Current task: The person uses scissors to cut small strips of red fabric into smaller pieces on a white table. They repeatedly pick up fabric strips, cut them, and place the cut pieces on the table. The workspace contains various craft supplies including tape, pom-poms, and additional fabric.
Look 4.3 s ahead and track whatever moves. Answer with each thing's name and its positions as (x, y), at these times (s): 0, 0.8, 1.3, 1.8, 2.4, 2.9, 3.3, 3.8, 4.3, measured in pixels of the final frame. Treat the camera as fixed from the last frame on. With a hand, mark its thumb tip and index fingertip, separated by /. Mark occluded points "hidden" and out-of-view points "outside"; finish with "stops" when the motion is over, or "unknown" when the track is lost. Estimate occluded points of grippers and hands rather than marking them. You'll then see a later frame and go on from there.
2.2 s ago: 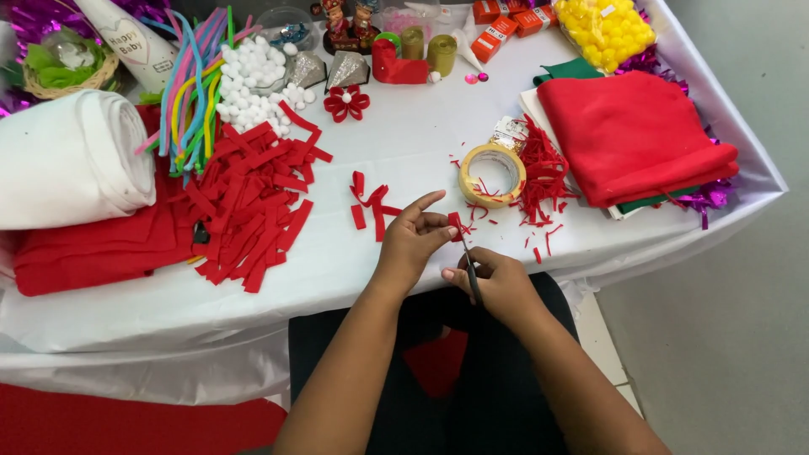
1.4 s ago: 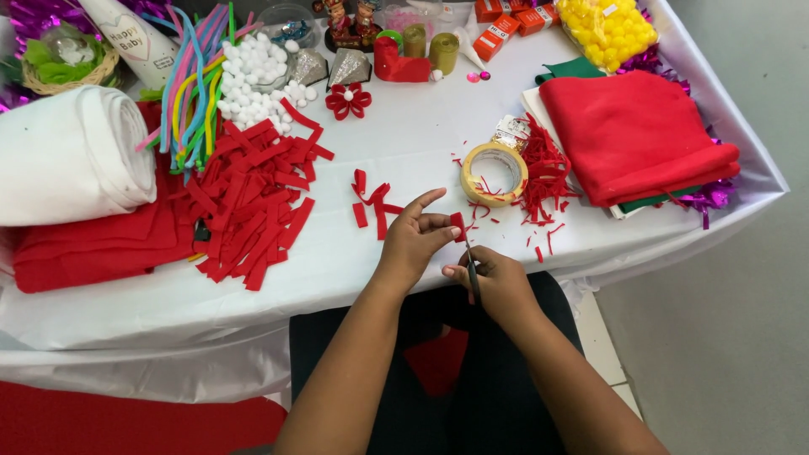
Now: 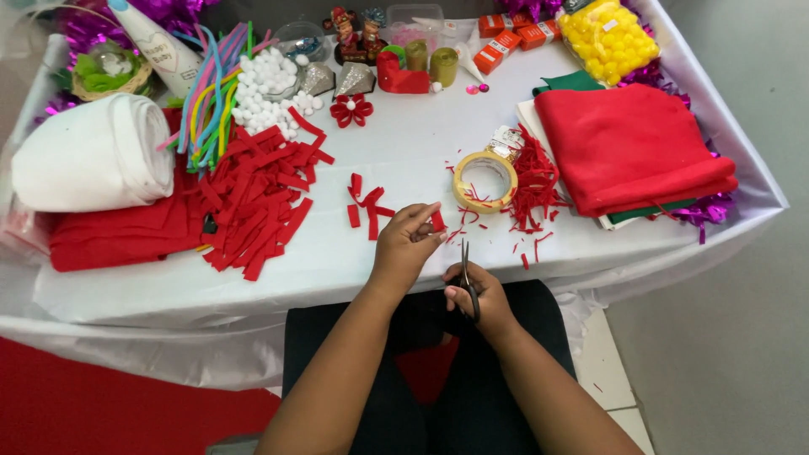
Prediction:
small red fabric strip: (437, 221) (344, 216) (345, 211) (350, 210) stops
small red fabric strip: (295, 221) (295, 221) (295, 221) (295, 221) (288, 216) (283, 213) (351, 217) (403, 231) (410, 230)
left hand: (443, 238)/(435, 203) (339, 221)/(327, 195) (334, 213)/(339, 195) (370, 219)/(376, 201) (307, 221)/(315, 202) (284, 225)/(284, 221) (377, 214)/(364, 188) (414, 224)/(420, 214) (420, 226)/(419, 209)

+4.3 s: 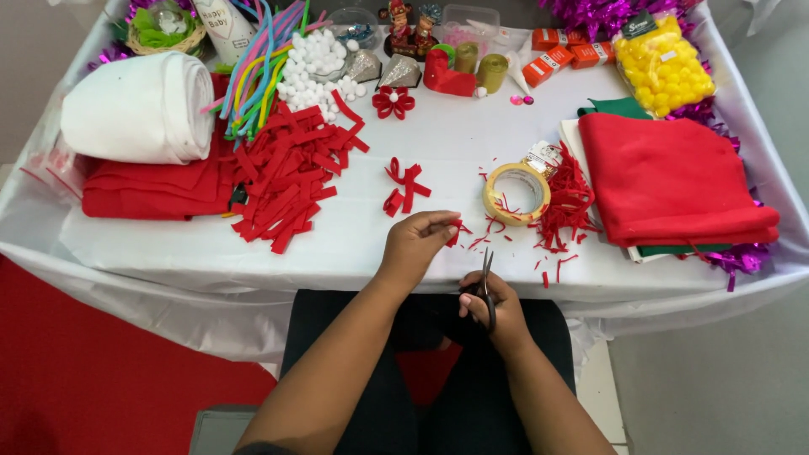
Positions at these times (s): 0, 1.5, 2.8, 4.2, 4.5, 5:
small red fabric strip: (453, 234) (454, 230) (461, 232) (481, 239) stops
left hand: (454, 230)/(456, 213) (451, 225)/(455, 210) (454, 224)/(462, 216) (475, 240)/(472, 230) stops
right hand: (458, 295)/(461, 282) (461, 295)/(464, 282) (470, 289)/(472, 280) (465, 277)/(473, 283) stops

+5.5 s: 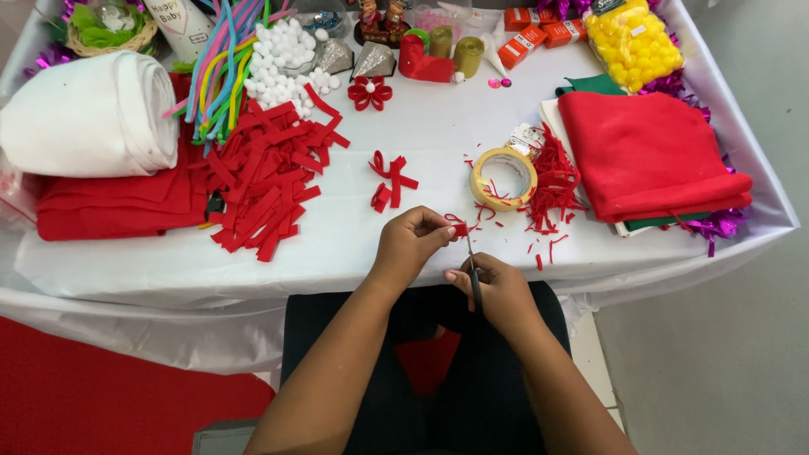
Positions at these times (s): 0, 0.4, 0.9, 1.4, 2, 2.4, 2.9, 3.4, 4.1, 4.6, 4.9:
black-handled scissors: (474, 276) (502, 256) (511, 244) (499, 269) (504, 261) (509, 258) (502, 258) (467, 279) stops
small red fabric strip: (459, 231) (461, 232) (473, 243) (464, 255) (469, 245) (472, 238) (470, 250) (451, 229) stops
left hand: (453, 232)/(450, 223) (457, 234)/(454, 218) (470, 249)/(468, 222) (458, 231)/(468, 227) (468, 254)/(468, 222) (473, 247)/(469, 220) (470, 250)/(475, 240) (450, 230)/(450, 214) (457, 241)/(454, 216) stops
right hand: (446, 273)/(456, 278) (468, 262)/(480, 245) (476, 248)/(496, 231) (473, 257)/(488, 247) (478, 247)/(493, 238) (474, 253)/(495, 242) (467, 260)/(486, 246) (442, 289)/(451, 288) (441, 283)/(451, 284) stops

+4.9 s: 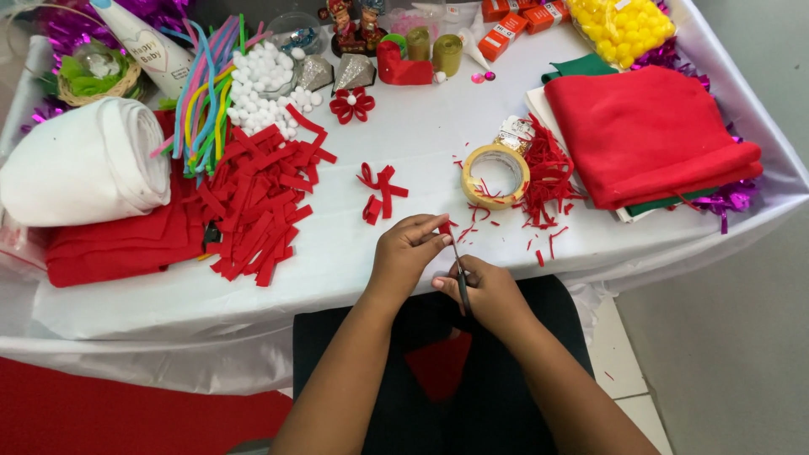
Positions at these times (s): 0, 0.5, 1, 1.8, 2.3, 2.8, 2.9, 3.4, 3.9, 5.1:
black-handled scissors: (461, 277) (463, 279) (469, 278) (470, 271) (504, 249) (491, 254) (489, 254) (469, 263) (457, 279) (461, 274)
small red fabric strip: (445, 230) (447, 231) (450, 231) (457, 235) (460, 243) (459, 248) (460, 249) (448, 236) stops
left hand: (448, 239)/(441, 213) (449, 241)/(442, 213) (451, 240)/(443, 214) (459, 244)/(450, 215) (461, 259)/(445, 197) (455, 254)/(449, 200) (456, 253)/(452, 202) (451, 237)/(448, 223) stops
right hand: (434, 281)/(447, 282) (436, 283)/(450, 285) (441, 285)/(452, 286) (442, 274)/(456, 277) (474, 249)/(482, 235) (469, 258)/(469, 252) (467, 259)/(469, 254) (443, 266)/(450, 263) (433, 283)/(448, 282) (434, 281)/(447, 281)

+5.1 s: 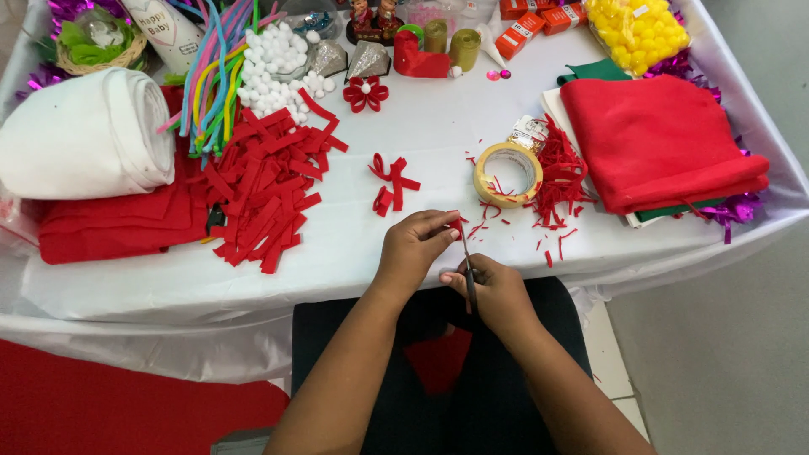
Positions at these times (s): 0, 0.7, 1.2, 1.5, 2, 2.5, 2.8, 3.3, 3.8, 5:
black-handled scissors: (469, 270) (485, 271) (510, 253) (507, 254) (509, 255) (518, 246) (507, 247) (501, 278) (505, 273) (485, 279)
small red fabric strip: (456, 229) (456, 226) (458, 237) (461, 236) (440, 213) (468, 232) (472, 251) (458, 250) stops
left hand: (457, 234)/(456, 211) (449, 231)/(446, 201) (459, 234)/(464, 221) (450, 237)/(462, 220) (443, 213)/(443, 216) (472, 243)/(462, 232) (479, 253)/(477, 244) (450, 221)/(452, 226) (462, 240)/(454, 205) (455, 233)/(454, 209)
right hand: (442, 276)/(455, 277) (456, 270)/(462, 271) (478, 254)/(487, 243) (479, 254)/(487, 233) (478, 257)/(482, 243) (483, 240)/(497, 225) (477, 244)/(494, 224) (461, 272)/(479, 261) (474, 264)/(489, 254) (459, 270)/(468, 262)

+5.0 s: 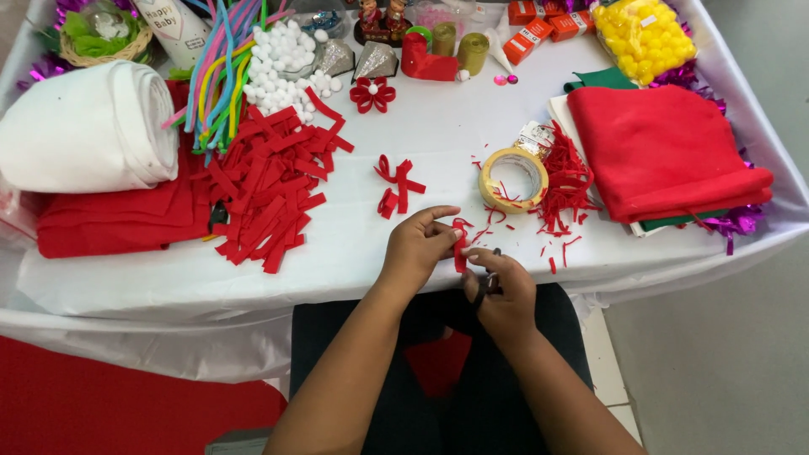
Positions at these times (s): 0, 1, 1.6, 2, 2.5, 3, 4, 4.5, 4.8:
black-handled scissors: (488, 279) (504, 254) (508, 255) (486, 251) (481, 258) (477, 259) (466, 273) (475, 276) (498, 250)
small red fabric strip: (460, 250) (469, 250) (453, 240) (425, 228) (428, 236) (427, 230) (330, 205) hidden hidden
left hand: (459, 233)/(458, 209) (463, 247)/(472, 213) (451, 244)/(461, 225) (422, 227)/(430, 219) (437, 235)/(444, 230) (424, 228)/(435, 214) (361, 225)/(313, 196) (385, 232)/(355, 190) (425, 237)/(429, 205)
right hand: (461, 270)/(471, 262) (468, 247)/(491, 227) (471, 250)/(495, 229) (445, 260)/(478, 229) (441, 261)/(462, 244) (440, 260)/(459, 243) (433, 271)/(451, 255) (442, 278)/(458, 259) (464, 247)/(479, 228)

